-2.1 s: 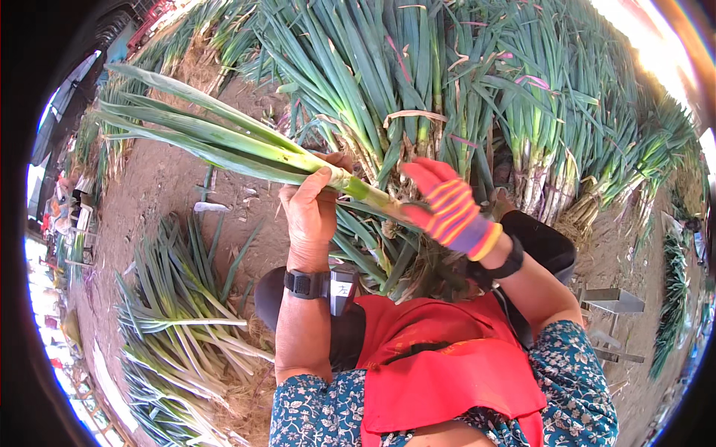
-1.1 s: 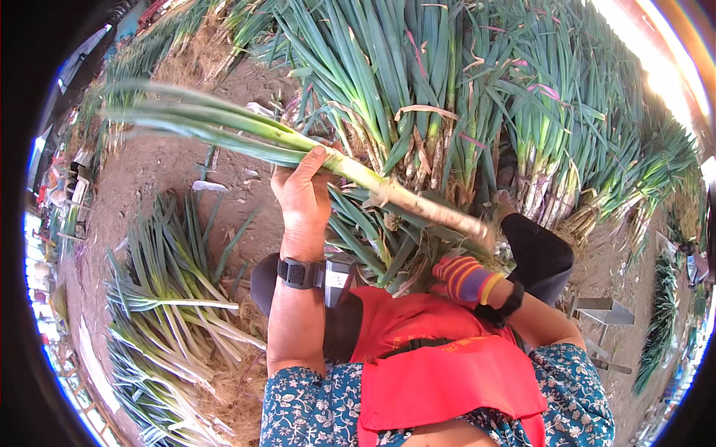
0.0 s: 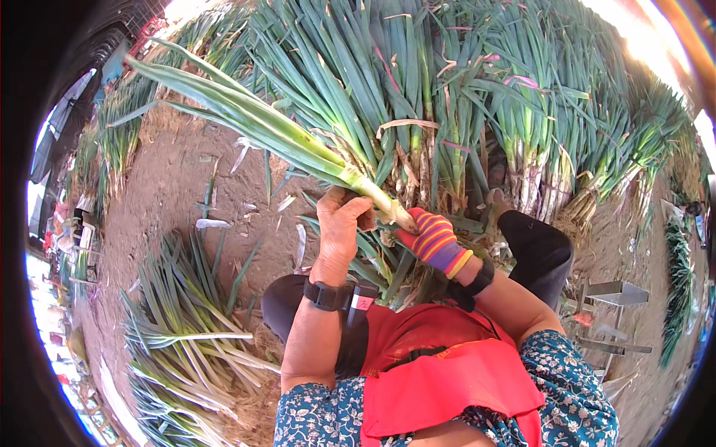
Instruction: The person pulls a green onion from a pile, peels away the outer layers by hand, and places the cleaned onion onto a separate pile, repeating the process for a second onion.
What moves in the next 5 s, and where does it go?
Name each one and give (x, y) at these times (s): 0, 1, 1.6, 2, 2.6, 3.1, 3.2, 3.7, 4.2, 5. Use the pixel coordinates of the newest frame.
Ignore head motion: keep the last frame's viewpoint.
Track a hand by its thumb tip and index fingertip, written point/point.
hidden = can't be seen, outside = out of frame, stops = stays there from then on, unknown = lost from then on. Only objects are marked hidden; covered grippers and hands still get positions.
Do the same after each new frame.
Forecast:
long green onion: (330, 167) (309, 193) (270, 179) (295, 199) (316, 239) (315, 241) (324, 236) (327, 248) (312, 240) (323, 261)
left hand: (367, 199)/(368, 193) (351, 199)/(348, 185) (309, 190)/(305, 180) (332, 193)/(330, 181) (376, 245)/(373, 224) (378, 244)/(374, 230) (378, 235)/(374, 221) (381, 248)/(373, 224) (329, 231)/(328, 214) (349, 245)/(354, 237)
right hand: (397, 234)/(404, 217) (395, 225)/(409, 182) (462, 277)/(459, 269) (438, 215)/(446, 181) (417, 254)/(422, 237) (403, 283)/(406, 275) (393, 304)/(397, 296) (413, 249)/(413, 236) (423, 289)/(422, 284) (414, 237)/(409, 214)

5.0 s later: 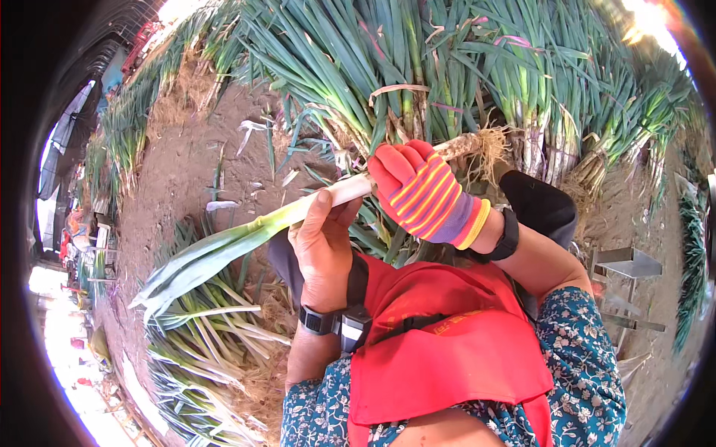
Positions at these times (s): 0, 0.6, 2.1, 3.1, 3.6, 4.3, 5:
long green onion: (296, 212) (288, 229) (260, 244) (281, 235) (281, 243) (288, 246) (265, 235)
left hand: (321, 196)/(327, 189) (333, 216)/(331, 208) (318, 244)/(312, 216) (302, 222)/(312, 213) (320, 229)/(323, 216) (338, 241)/(335, 222) (282, 226)/(285, 216)
right hand: (388, 186)/(377, 162) (390, 202)/(386, 191) (409, 214)/(396, 179) (416, 209)/(406, 187) (421, 214)/(412, 199) (420, 206)/(426, 200) (440, 194)/(447, 168)

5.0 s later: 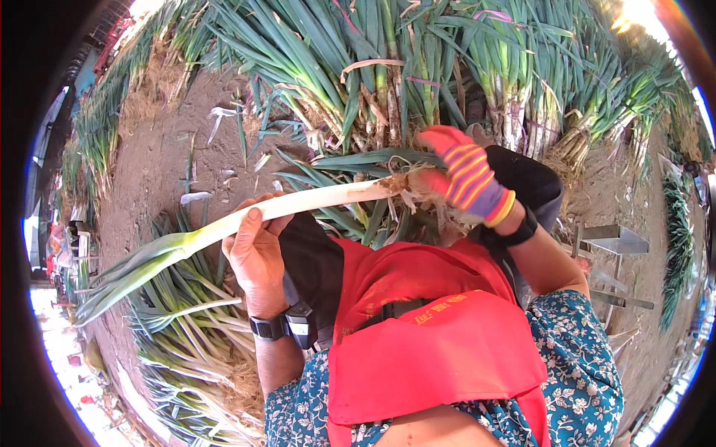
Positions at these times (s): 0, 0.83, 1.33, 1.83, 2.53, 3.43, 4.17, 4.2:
long green onion: (235, 222) (218, 243) (260, 232) (201, 197) (139, 294) hidden hidden hidden
left hand: (253, 210)/(255, 200) (311, 227)/(297, 205) (335, 220)/(321, 200) (297, 178)/(295, 164) (210, 262)/(205, 254) (305, 134)/(308, 124) (335, 126)/(338, 122) (335, 126)/(338, 122)
right hand: (423, 170)/(430, 142) (394, 203)/(382, 183) (385, 209)/(390, 201) (481, 171)/(483, 163) (394, 183)/(392, 179) (385, 146)/(389, 140) (382, 130)/(381, 134) (384, 126)/(383, 130)

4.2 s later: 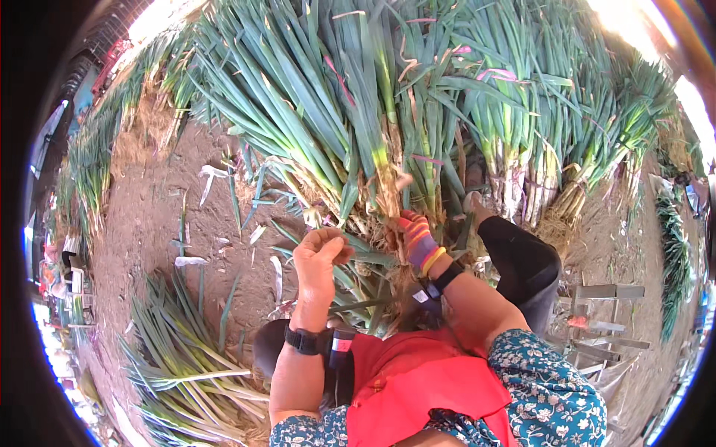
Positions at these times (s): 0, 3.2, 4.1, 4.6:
bunch of leafy unpeeled green onions: (378, 150) (399, 122) (444, 200) (320, 183)
right hand: (384, 225)/(383, 228) (411, 243)/(413, 230) (426, 301)/(414, 283) (408, 297)/(406, 277)

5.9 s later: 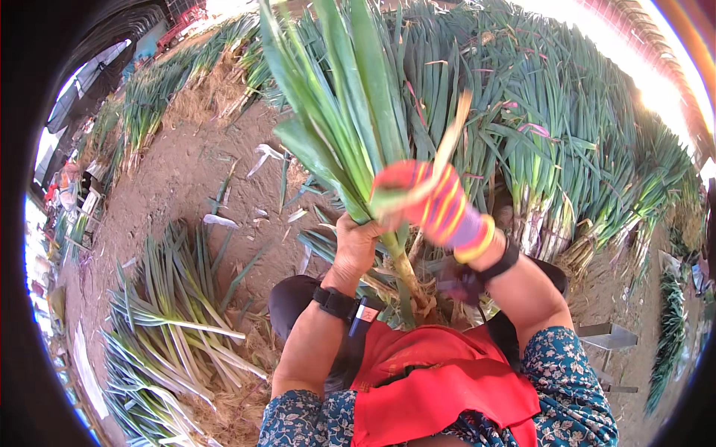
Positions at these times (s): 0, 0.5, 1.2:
bunch of leafy unpeeled green onions: (360, 184) (361, 198) (333, 199)
left hand: (391, 225)/(389, 208) (375, 206)/(369, 190) (348, 208)/(347, 199)
right hand: (382, 202)/(383, 191) (456, 222)/(459, 202) (373, 261)/(375, 238)

